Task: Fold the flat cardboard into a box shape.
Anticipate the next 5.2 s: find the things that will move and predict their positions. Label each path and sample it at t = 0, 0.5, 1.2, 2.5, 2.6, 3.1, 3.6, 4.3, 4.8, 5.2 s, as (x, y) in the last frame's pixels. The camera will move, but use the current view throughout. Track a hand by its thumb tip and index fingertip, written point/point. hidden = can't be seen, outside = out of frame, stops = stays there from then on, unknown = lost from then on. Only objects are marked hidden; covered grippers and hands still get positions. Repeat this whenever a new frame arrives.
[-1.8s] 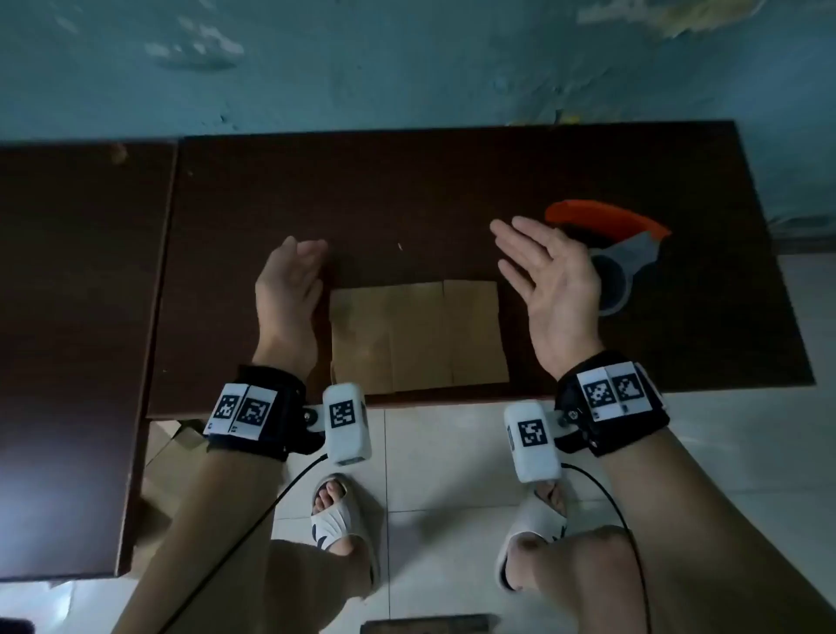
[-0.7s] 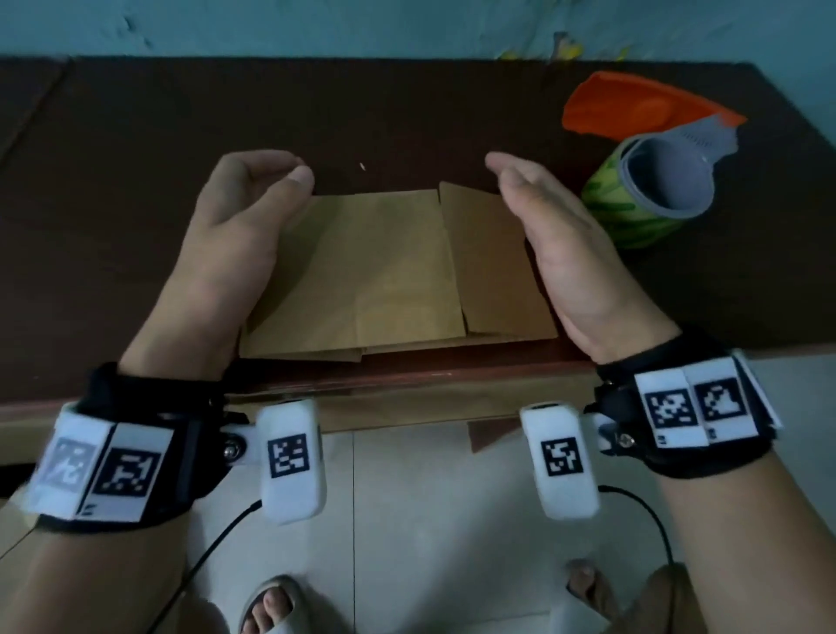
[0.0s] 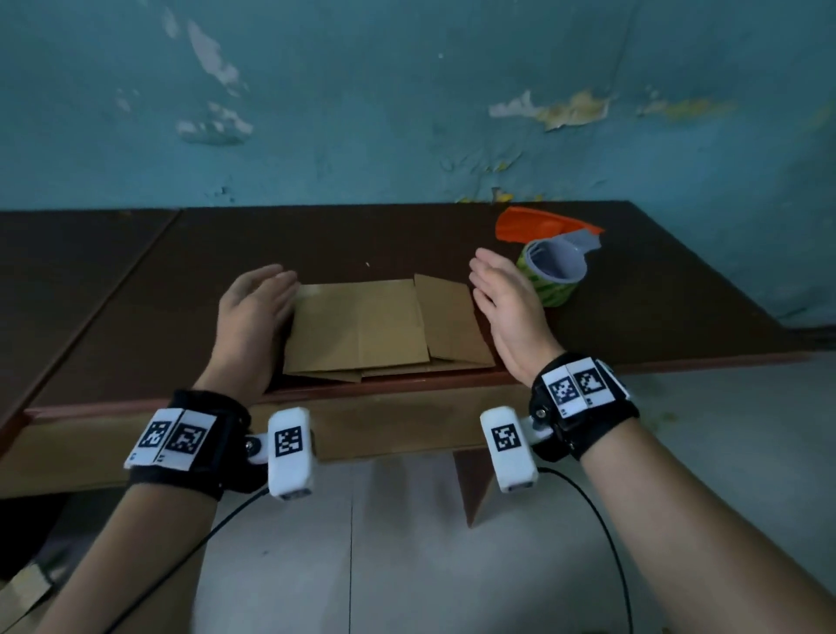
brown cardboard box: (387, 325) (389, 328) (391, 285) (421, 295) (421, 295) (412, 292) (416, 292) stops
left hand: (283, 281)/(283, 270) (293, 273)/(291, 274) (296, 227)/(324, 233) (347, 246)/(377, 249) (353, 252)/(381, 246) (326, 233)/(374, 235) (371, 249)/(348, 191) (369, 263)/(376, 246) (375, 271)/(374, 239) (377, 275)/(375, 237)
right hand: (480, 270)/(477, 254) (474, 280)/(470, 279) (482, 243)/(461, 227) (491, 235)/(478, 209) (489, 236)/(478, 210) (478, 231)/(476, 208) (484, 234)/(477, 209) (517, 229)/(488, 221) (517, 220)/(477, 242) (491, 249)/(481, 246)

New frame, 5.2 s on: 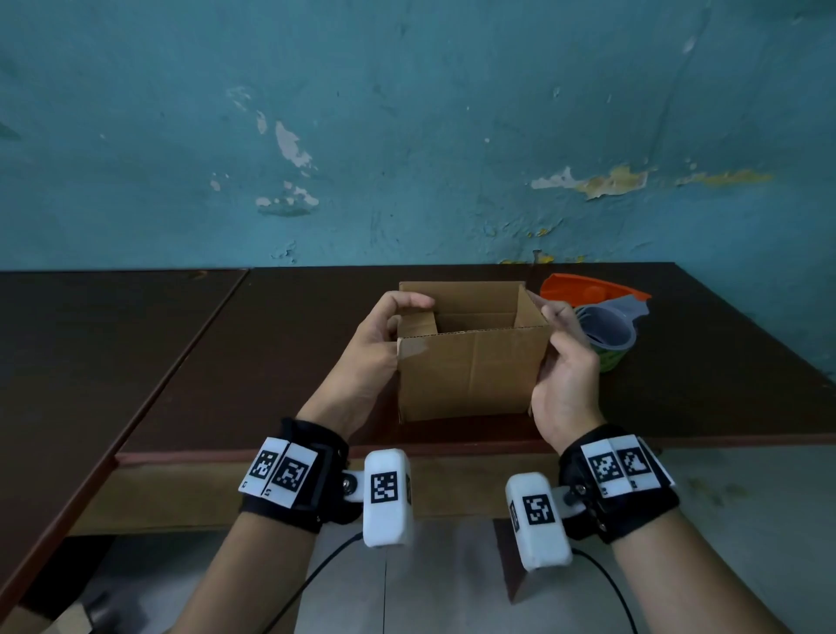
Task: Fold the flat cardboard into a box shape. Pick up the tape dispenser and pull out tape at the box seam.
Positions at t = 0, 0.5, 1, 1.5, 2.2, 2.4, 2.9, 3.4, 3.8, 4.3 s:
orange-handled tape dispenser with tape roll: (602, 319) (602, 319) (602, 319) (602, 319) (602, 319) (602, 319) (602, 319) (602, 319) (602, 319) (577, 309)
left hand: (433, 342)/(432, 306) (434, 345)/(433, 308) (432, 338)/(429, 317) (438, 328)/(404, 286) (430, 331)/(422, 295) (429, 325)/(423, 310) (424, 321)/(424, 326) (420, 330)/(430, 316) (428, 331)/(428, 321) (429, 328)/(428, 321)
right hand: (542, 320)/(535, 320) (524, 337)/(510, 309) (529, 349)/(516, 316) (531, 348)/(527, 303) (494, 335)/(515, 285) (494, 333)/(510, 305) (499, 326)/(509, 320) (497, 332)/(509, 320) (497, 329)/(509, 315) (566, 314)/(583, 299)

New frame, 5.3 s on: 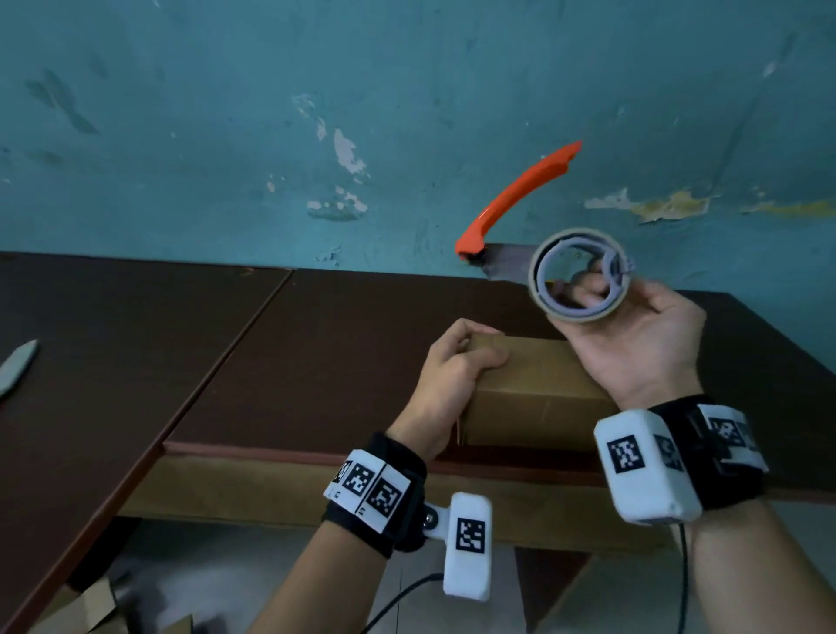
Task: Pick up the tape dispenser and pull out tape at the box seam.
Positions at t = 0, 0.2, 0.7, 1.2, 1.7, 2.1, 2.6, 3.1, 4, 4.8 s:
orange-handled tape dispenser with tape roll: (546, 251) (532, 285) (543, 285) (530, 294) (513, 315) stops
left hand: (500, 353)/(500, 343) (500, 356)/(501, 342) (442, 323)/(473, 338) (456, 338)/(463, 335) (420, 373)/(440, 373) (399, 367)/(418, 373) (432, 383)/(437, 402) (452, 376)/(447, 407) (449, 376)/(440, 399) (454, 373)/(438, 393)
right hand: (620, 277)/(609, 264) (608, 282)/(599, 283) (617, 289)/(619, 298) (575, 265)/(568, 275) (553, 290)/(543, 284) (543, 286)/(541, 285) stops

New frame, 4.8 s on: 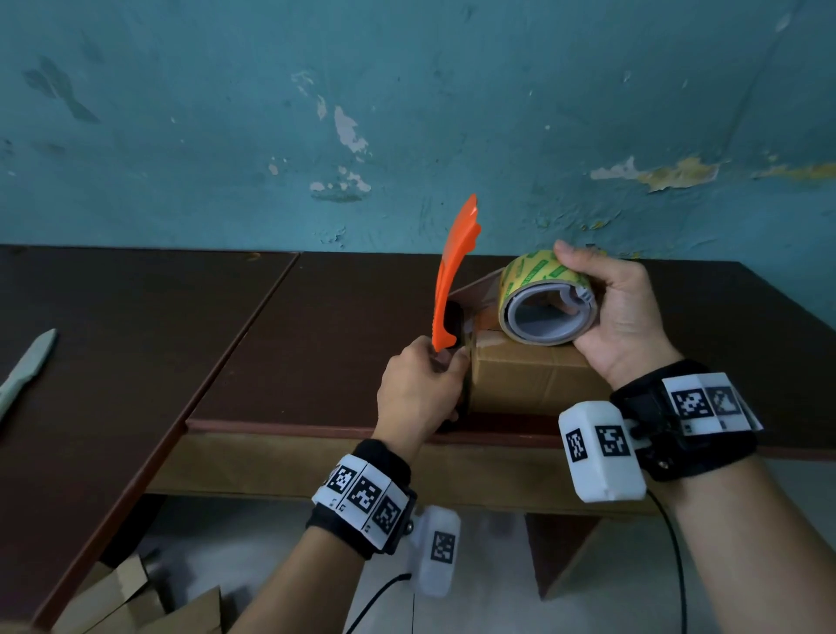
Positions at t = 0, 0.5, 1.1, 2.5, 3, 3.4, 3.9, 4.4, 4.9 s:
brown cardboard box: (536, 371) (536, 371) (536, 371) (555, 372) (554, 369) (557, 368) (558, 365) (550, 361) (551, 363)
orange-handled tape dispenser with tape roll: (519, 286) (519, 286) (519, 286) (536, 285) (543, 281) (557, 278) (605, 267) (692, 254) (687, 264)
left hand: (464, 346)/(449, 366) (461, 347)/(449, 370) (451, 378)/(465, 356) (524, 334)/(524, 338) (527, 331)/(511, 317) (523, 338)/(505, 312) (526, 340)/(505, 321) (514, 339)/(493, 319) (518, 342)/(483, 281)
right hand: (551, 252)/(544, 255) (551, 251)/(546, 256) (552, 249)/(549, 256) (558, 318)/(573, 269) (566, 307)/(582, 258) (584, 303)/(597, 249) (631, 296)/(644, 239) (716, 285)/(752, 226) (711, 301)/(743, 239)

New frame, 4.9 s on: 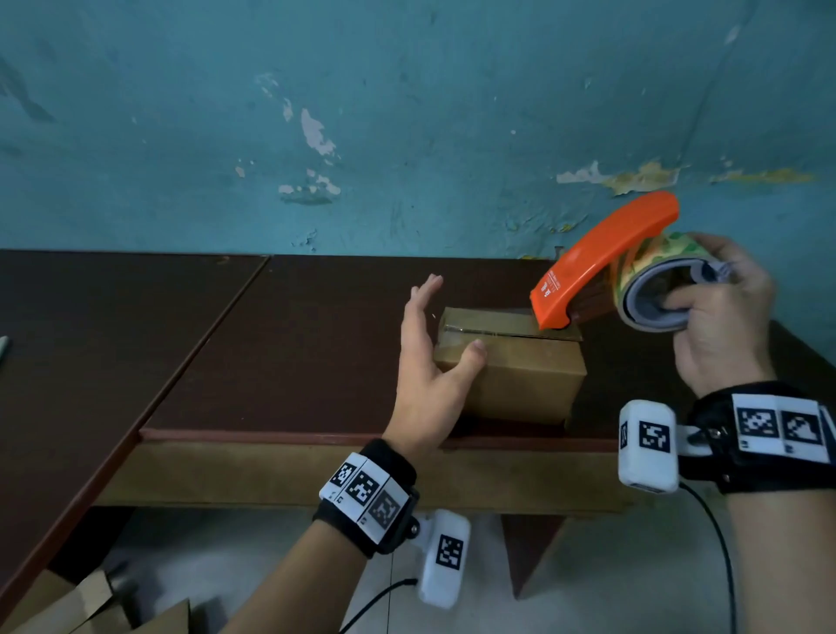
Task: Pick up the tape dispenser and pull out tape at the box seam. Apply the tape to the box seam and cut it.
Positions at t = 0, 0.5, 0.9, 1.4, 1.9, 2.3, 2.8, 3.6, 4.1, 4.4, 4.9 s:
orange-handled tape dispenser with tape roll: (636, 267) (645, 260) (638, 271) (645, 269) (638, 277) (690, 263) (715, 205) (573, 251) (575, 211) (542, 256) (528, 251)
left hand: (475, 345)/(441, 285) (487, 347)/(464, 284) (483, 344)/(463, 293) (486, 346)/(465, 300) (486, 343)/(474, 305) (490, 343)/(468, 292) (498, 318)/(467, 272) (358, 321)/(340, 296) (358, 313)/(341, 287) (343, 340)/(330, 318) (348, 344)/(333, 319)
right hand: (659, 303)/(685, 242) (668, 301)/(695, 236) (666, 313)/(684, 243) (675, 311)/(693, 242) (665, 314)/(675, 237) (713, 308)/(744, 242) (712, 258)/(750, 206) (578, 295)/(583, 269) (578, 261)/(588, 207) (552, 297)/(559, 261) (542, 266)/(529, 244)

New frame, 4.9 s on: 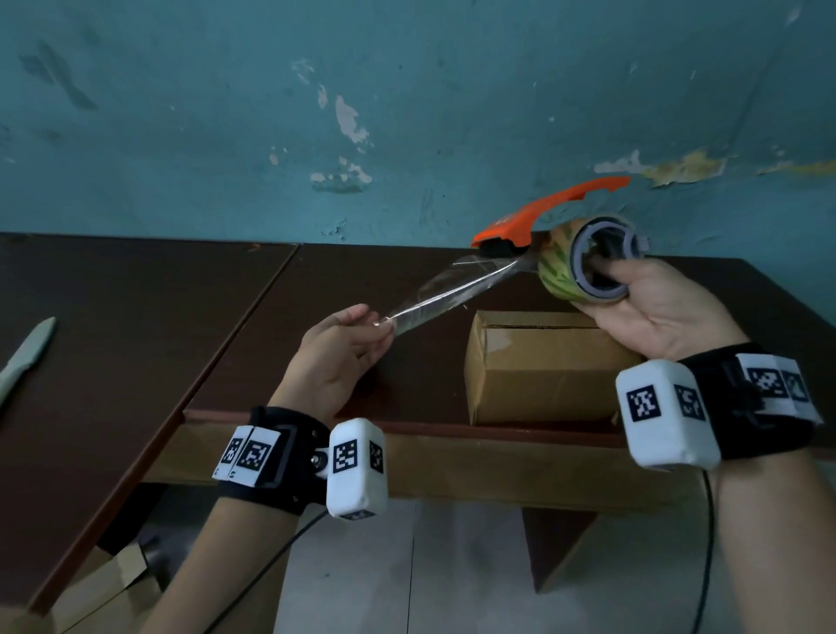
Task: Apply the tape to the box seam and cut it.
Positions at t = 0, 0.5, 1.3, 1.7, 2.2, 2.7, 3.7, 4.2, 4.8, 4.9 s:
orange-handled tape dispenser with tape roll: (572, 242) (572, 239) (578, 243) (598, 248) (587, 250) (587, 249) (618, 236) (660, 206) (622, 244) (618, 248)
left hand: (385, 332)/(370, 308) (378, 322)/(359, 299) (380, 302)/(367, 294) (413, 338)/(399, 323) (403, 333)/(392, 316) (427, 351)/(415, 328) (405, 316)/(394, 294) (420, 301)/(409, 275) (420, 321)/(406, 298) (422, 329)/(409, 306)
right hand: (587, 258)/(573, 234) (593, 242)/(583, 235) (587, 280)/(600, 246) (609, 285)/(629, 246) (596, 289)/(596, 250) (605, 281)/(613, 253) (644, 233)/(650, 220) (695, 213)/(661, 228) (659, 245)/(631, 270) (656, 246)/(630, 271)

